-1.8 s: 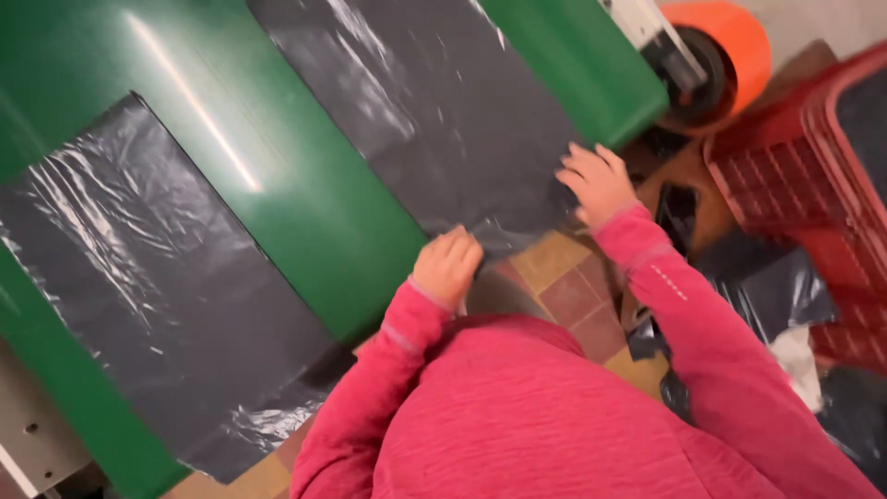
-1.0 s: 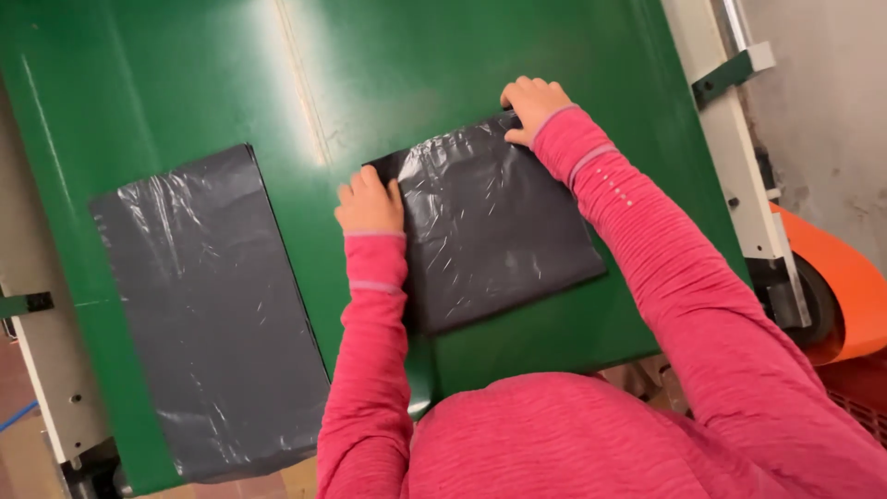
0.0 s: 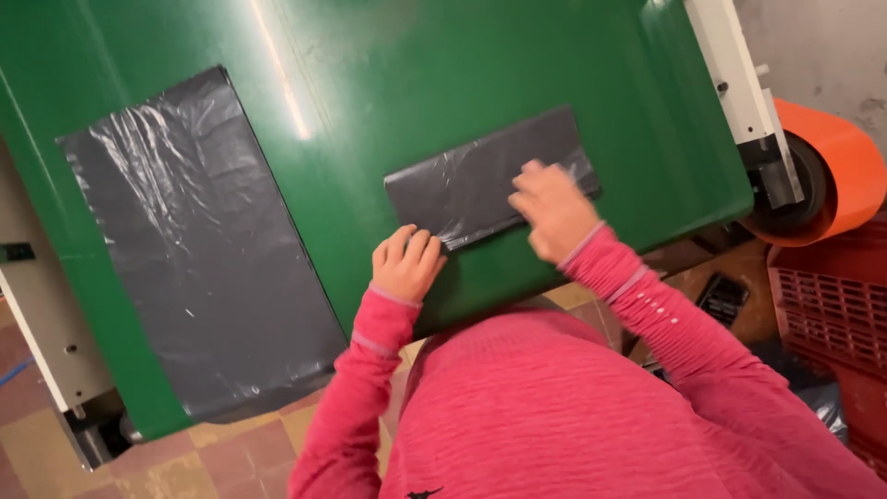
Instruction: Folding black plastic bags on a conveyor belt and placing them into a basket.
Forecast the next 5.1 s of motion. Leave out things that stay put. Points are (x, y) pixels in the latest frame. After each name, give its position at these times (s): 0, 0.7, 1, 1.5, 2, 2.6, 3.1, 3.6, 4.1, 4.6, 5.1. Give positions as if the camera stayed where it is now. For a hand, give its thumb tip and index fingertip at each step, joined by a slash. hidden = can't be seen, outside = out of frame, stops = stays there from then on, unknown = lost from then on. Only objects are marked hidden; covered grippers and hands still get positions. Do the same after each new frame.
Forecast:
black plastic bag: (488, 177) (512, 192) (574, 164) (574, 164) (574, 164) (574, 164) (574, 164) (574, 164) (574, 164) (574, 164) hidden
black plastic bag: (198, 249) (198, 249) (198, 249) (284, 258) (315, 262) (335, 228) (318, 227) (340, 228) (402, 215) (400, 230) (546, 159)
left hand: (442, 258)/(432, 239) (466, 184)/(449, 184) (414, 288)/(380, 270) (297, 421)/(288, 405) (198, 392)/(198, 387) (205, 181)/(188, 173) (154, 244)/(216, 220) (288, 311)/(281, 306) (338, 202)/(338, 219) (374, 223)/(357, 217) (542, 138)/(518, 129)
right hand: (531, 228)/(516, 207) (537, 217)/(539, 213) (461, 312)/(467, 274) (376, 391)/(337, 389) (396, 292)/(391, 283) (314, 145)/(312, 126) (334, 223)/(321, 220) (351, 287)/(322, 267) (417, 237)/(411, 227) (431, 249)/(435, 238) (595, 167)/(643, 134)

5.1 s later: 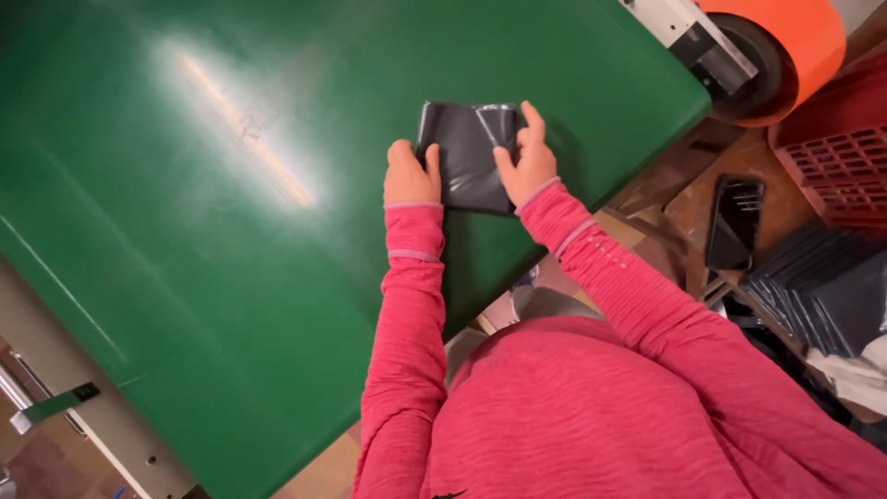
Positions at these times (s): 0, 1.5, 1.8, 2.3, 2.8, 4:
black plastic bag: (468, 155) (839, 252) (800, 242) (796, 254) hidden hidden
stack of folded black bags: (826, 287) (799, 245) (770, 241) (765, 257) outside outside
left hand: (433, 147)/(408, 147) (839, 215)/(800, 190) (772, 193)/(747, 187) (792, 201)/(744, 198) outside (754, 238)/(733, 182)
right hand: (499, 153)/(528, 105) (859, 259)/(859, 257) (838, 245)/(837, 241) (824, 263)/(809, 254) outside outside

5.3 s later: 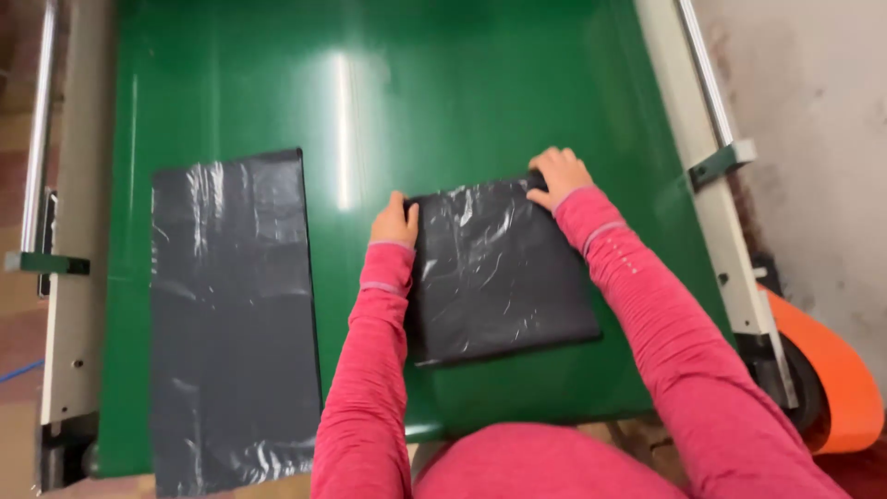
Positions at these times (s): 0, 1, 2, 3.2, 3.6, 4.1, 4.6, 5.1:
black plastic bag: (499, 270) (518, 283) (576, 339) stops
black plastic bag: (233, 322) (233, 322) (233, 322) (298, 315) (310, 303) (312, 344) (314, 347) (394, 328)
left hand: (417, 204)/(403, 197) (470, 342)/(468, 330) (392, 477)/(353, 433) (217, 256)/(210, 256) (262, 279)/(260, 269) (218, 335)/(234, 309) (253, 393)/(252, 382) (348, 299)/(359, 312)
right hand: (531, 194)/(534, 174) (514, 350)/(499, 313) (436, 469)/(423, 452) (343, 232)/(346, 224) (352, 242)/(352, 231) (377, 369)/(367, 367) (369, 396)/(357, 376) (412, 362)/(407, 347)

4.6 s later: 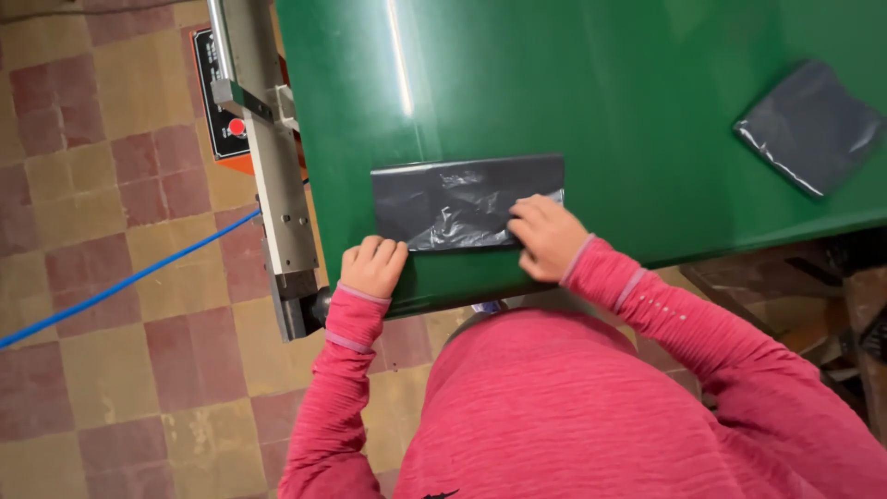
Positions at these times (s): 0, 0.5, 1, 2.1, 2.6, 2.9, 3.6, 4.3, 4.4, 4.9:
black plastic bag: (467, 202) (527, 195) (533, 219) (751, 137) outside outside hidden hidden hidden hidden
black plastic bag: hidden hidden hidden hidden hidden hidden outside (749, 86) (752, 90) (699, 30)
left hand: (402, 260)/(402, 247) (477, 169)/(486, 185) (531, 191)/(519, 185) (747, 101)/(720, 82) outside unknown
right hand: (523, 252)/(512, 230) (545, 232)/(537, 219) (562, 233)/(555, 225) (793, 135)/(874, 92) outside outside outside (767, 227)/(799, 167) (819, 226)/(823, 197) outside

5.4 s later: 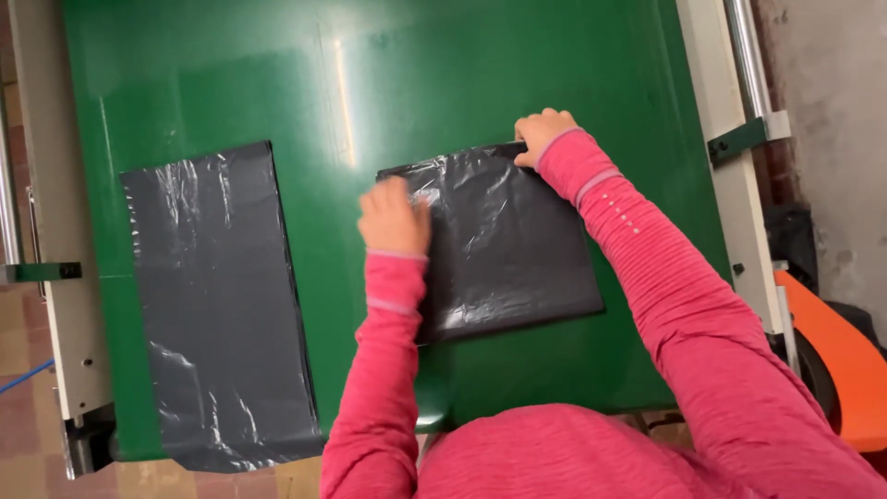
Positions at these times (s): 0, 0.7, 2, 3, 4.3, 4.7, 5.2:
black plastic bag: (499, 243) (503, 280) (660, 260) stops
black plastic bag: (222, 308) (222, 308) (222, 308) (324, 352) (359, 304) (389, 306) (429, 279)
left hand: (429, 202)/(405, 183) (425, 299)/(408, 268) (408, 448)/(373, 413) (214, 460)/(213, 452) (245, 337)/(246, 305) (334, 390)/(331, 384) (392, 288)/(377, 284)
right hand: (520, 161)/(525, 138) (578, 307)/(570, 302) (477, 431)/(487, 401) (413, 406)/(412, 395) (403, 344)/(395, 341) (366, 403)/(344, 384) (451, 308)/(447, 298)

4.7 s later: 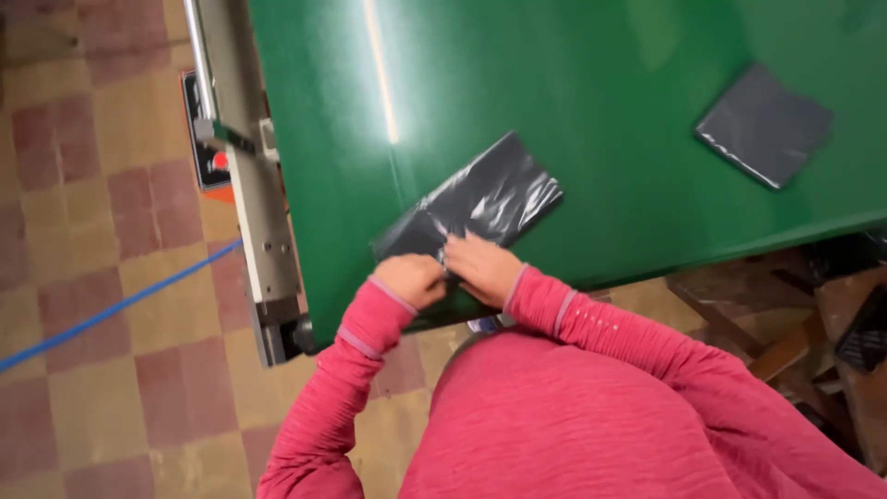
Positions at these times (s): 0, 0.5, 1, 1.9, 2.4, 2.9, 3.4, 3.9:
black plastic bag: (474, 201) (499, 186) (613, 146) (595, 153) outside outside hidden hidden
left hand: (436, 270)/(431, 265) (483, 168)/(464, 172) (644, 125)/(628, 123) (691, 128)/(679, 112) outside outside (783, 278)/(788, 265) (694, 289)/(682, 255)
right hand: (470, 277)/(450, 254) (537, 196)/(530, 189) (685, 151)/(703, 132) (754, 148)/(812, 82) outside outside outside (706, 270)/(736, 209)

